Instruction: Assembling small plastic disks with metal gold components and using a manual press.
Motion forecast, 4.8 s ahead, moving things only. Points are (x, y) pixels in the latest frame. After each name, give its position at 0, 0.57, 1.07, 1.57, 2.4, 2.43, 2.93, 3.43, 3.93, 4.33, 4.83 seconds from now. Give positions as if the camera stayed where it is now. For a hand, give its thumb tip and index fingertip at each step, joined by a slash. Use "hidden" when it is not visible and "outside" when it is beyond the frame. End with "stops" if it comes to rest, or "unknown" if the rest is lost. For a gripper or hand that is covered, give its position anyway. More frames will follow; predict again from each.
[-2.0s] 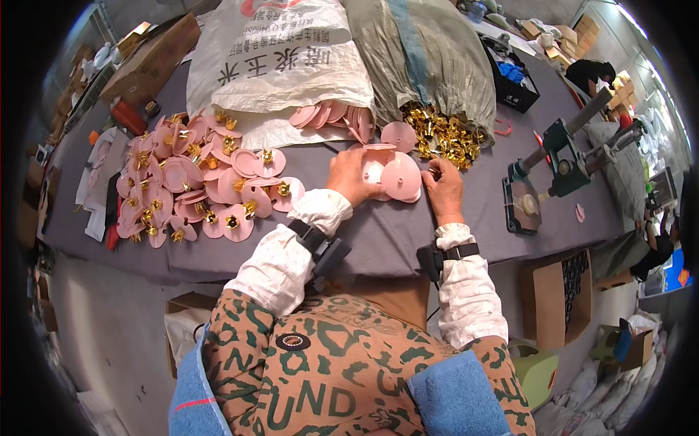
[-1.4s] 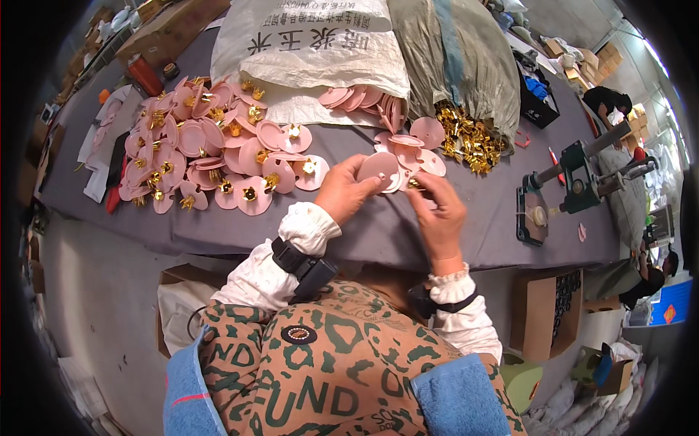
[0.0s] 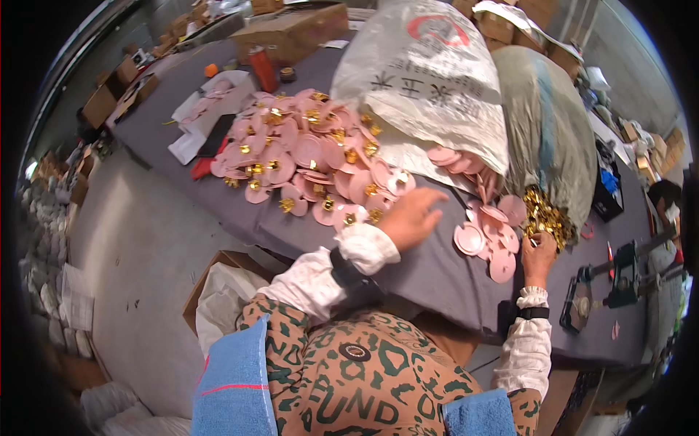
gold metal crown fitting: (535, 237) (528, 255) (479, 260) (461, 261) hidden hidden hidden hidden hidden hidden hidden
pink plastic disk: hidden hidden hidden hidden hidden hidden (487, 211) (482, 233) (482, 236) (473, 240) hidden
gold metal crown fitting: hidden hidden hidden hidden hidden hidden (534, 256) (488, 249) (481, 250) (471, 248) hidden
left hand: (438, 216)/(443, 199) (459, 235)/(464, 222) (473, 240)/(486, 254) (452, 231)/(467, 246) (354, 142)/(359, 111) (354, 132)/(352, 103) (487, 212)/(487, 205) (481, 235)/(484, 231) (473, 246)/(475, 240) (466, 254)/(466, 248) (367, 116)/(364, 97)
right hand: (527, 239)/(535, 237) (525, 257)/(533, 252) (466, 261)/(474, 266) (458, 270)/(466, 260) (533, 260)/(544, 247) (531, 260)/(542, 248) (531, 262)/(540, 256) (491, 256)/(498, 245) (483, 258)/(487, 248) (474, 256)/(481, 246) (546, 258)/(552, 252)

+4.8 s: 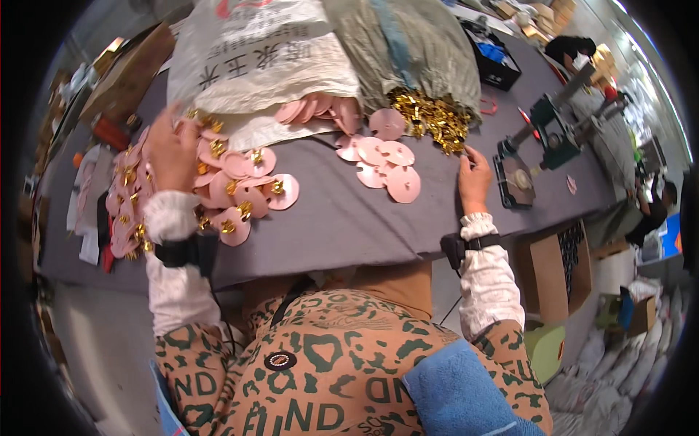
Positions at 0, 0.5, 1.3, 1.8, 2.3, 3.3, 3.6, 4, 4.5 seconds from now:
pink plastic disk: (371, 150) (384, 157) (378, 172) (372, 174) (169, 132) hidden hidden hidden hidden
gold metal crown fitting: (463, 152) (447, 161) (387, 190) (373, 189) hidden hidden hidden hidden hidden
pink plastic disk: hidden hidden hidden hidden hidden (357, 163) (356, 189) (353, 196) (209, 151)
gold metal crown fitting: hidden hidden hidden hidden (453, 141) (441, 152) (369, 190) (359, 207) hidden
left hand: (195, 122)/(186, 106) (394, 160)/(399, 147) (376, 187)/(376, 174) (356, 194)/(358, 181) (171, 134)/(166, 120) (353, 155)/(355, 146) (363, 181)/(369, 173) (358, 186)/(363, 186) (194, 146)/(199, 138)
right hand: (461, 157)/(464, 148) (445, 166)/(448, 151) (392, 192)/(390, 181) (375, 192)/(372, 182) (456, 151)/(457, 134) (440, 161)/(446, 148) (375, 199)/(376, 181) (363, 211)/(360, 197) (418, 160)/(423, 138)

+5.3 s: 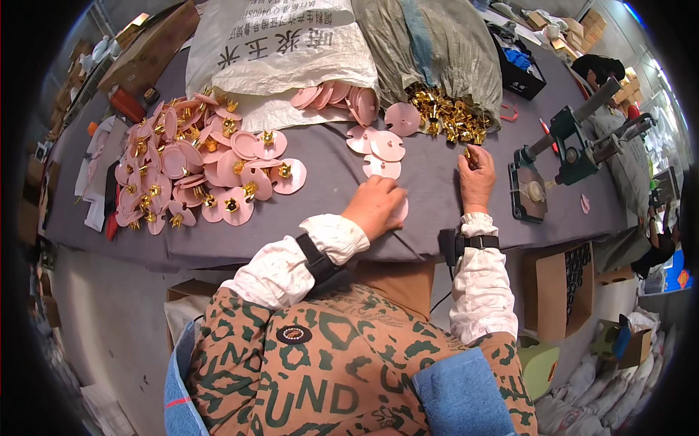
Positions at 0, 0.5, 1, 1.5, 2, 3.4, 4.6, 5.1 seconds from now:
pink plastic disk: (398, 209) (351, 194) (335, 194) (151, 106) hidden hidden hidden hidden
gold metal crown fitting: (470, 155) (386, 189) (366, 197) (167, 107) hidden hidden hidden hidden
pink plastic disk: (387, 146) (387, 146) (387, 146) (387, 146) (387, 148) (359, 169) hidden hidden
gold metal crown fitting: hidden hidden hidden (452, 141) (446, 153) (371, 177) hidden hidden
pink plastic disk: (362, 140) (362, 140) (362, 140) (362, 140) (362, 140) (362, 140) (370, 145) (378, 151)
gold metal crown fitting: hidden hidden hidden hidden hidden (386, 148) (427, 164) (385, 160)
left hand: (398, 223)/(404, 191) (366, 190)/(358, 168) (360, 203)/(358, 175) (154, 110)/(153, 97) (385, 150)/(383, 136) (354, 184)/(353, 171) (368, 150)/(355, 113) (376, 161)/(372, 147)
right hand: (464, 155)/(469, 145) (389, 198)/(390, 182) (372, 204)/(367, 191) (446, 152)/(451, 140) (442, 162)/(448, 161) (369, 184)/(373, 172) (426, 169)/(431, 160) (389, 169)/(389, 157)

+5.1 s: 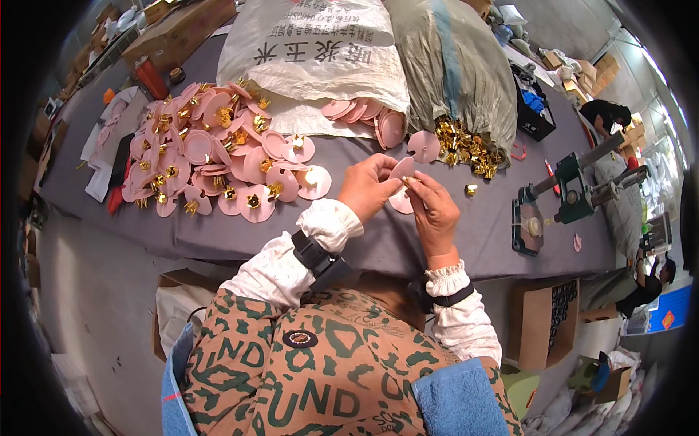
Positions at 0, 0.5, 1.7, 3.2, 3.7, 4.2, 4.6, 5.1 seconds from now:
left hand: (399, 181)/(397, 168) (389, 193)/(388, 180) (136, 408)/(160, 425) (301, 399)/(316, 393) (345, 379)/(364, 384) (375, 368)/(407, 372) (386, 291)/(415, 279) (345, 315)/(362, 313)
right hand: (411, 190)/(413, 179) (400, 192)/(404, 182) (471, 409)/(449, 402) (389, 423)/(364, 413) (435, 386)/(422, 383) (453, 289)/(455, 280) (449, 338)/(454, 318) (490, 283)/(505, 247)

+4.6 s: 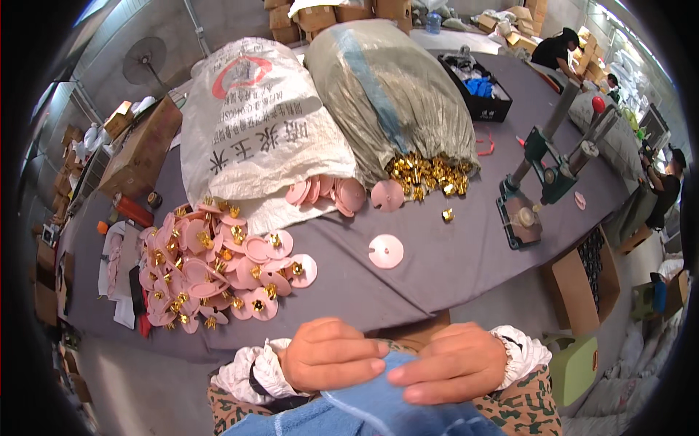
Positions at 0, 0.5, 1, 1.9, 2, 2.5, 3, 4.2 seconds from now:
pink plastic disk: (386, 251) (386, 251) (386, 251) (386, 251) (391, 252) (380, 255) (369, 267) hidden
gold metal crown fitting: (448, 215) (448, 215) (448, 215) (448, 215) (447, 216) (391, 271) (372, 278) hidden
left hand: (362, 374)/(380, 362) (346, 390)/(360, 385) (351, 395)/(353, 398) (377, 257)/(379, 250) (389, 258)/(386, 236) (382, 267)/(380, 254) (361, 285)/(362, 273) (362, 238)/(354, 222)
right hand: (423, 399)/(409, 393) (440, 356)/(435, 334) outside (462, 221)/(452, 203) (452, 219)/(446, 205) (398, 276)/(396, 262) (377, 276)/(376, 268) (435, 217)/(434, 207)

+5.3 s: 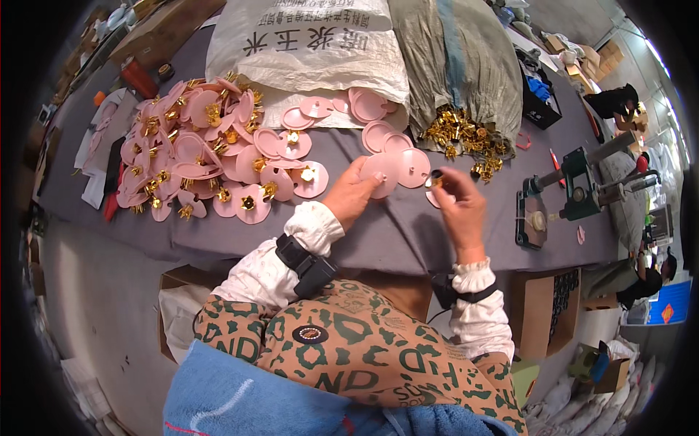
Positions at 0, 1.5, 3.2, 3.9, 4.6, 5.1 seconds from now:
gold metal crown fitting: (435, 180) (266, 127) hidden hidden hidden hidden
gold metal crown fitting: hidden hidden (417, 204) (261, 106) hidden hidden
pink plastic disk: hidden hidden (357, 168) (357, 168) (376, 178) (383, 192)
gold metal crown fitting: hidden hidden hidden hidden (477, 189) (418, 193)
left hand: (383, 176)/(385, 163) (272, 139)/(276, 116) (407, 196)/(404, 185) (246, 101)/(249, 89) (373, 180)/(376, 158) (374, 187)/(374, 170)
right hand: (435, 188)/(441, 171) (445, 190)/(452, 174) (422, 213)/(429, 198) (458, 191)/(464, 173) (473, 195)/(478, 182) (421, 200)/(424, 184)

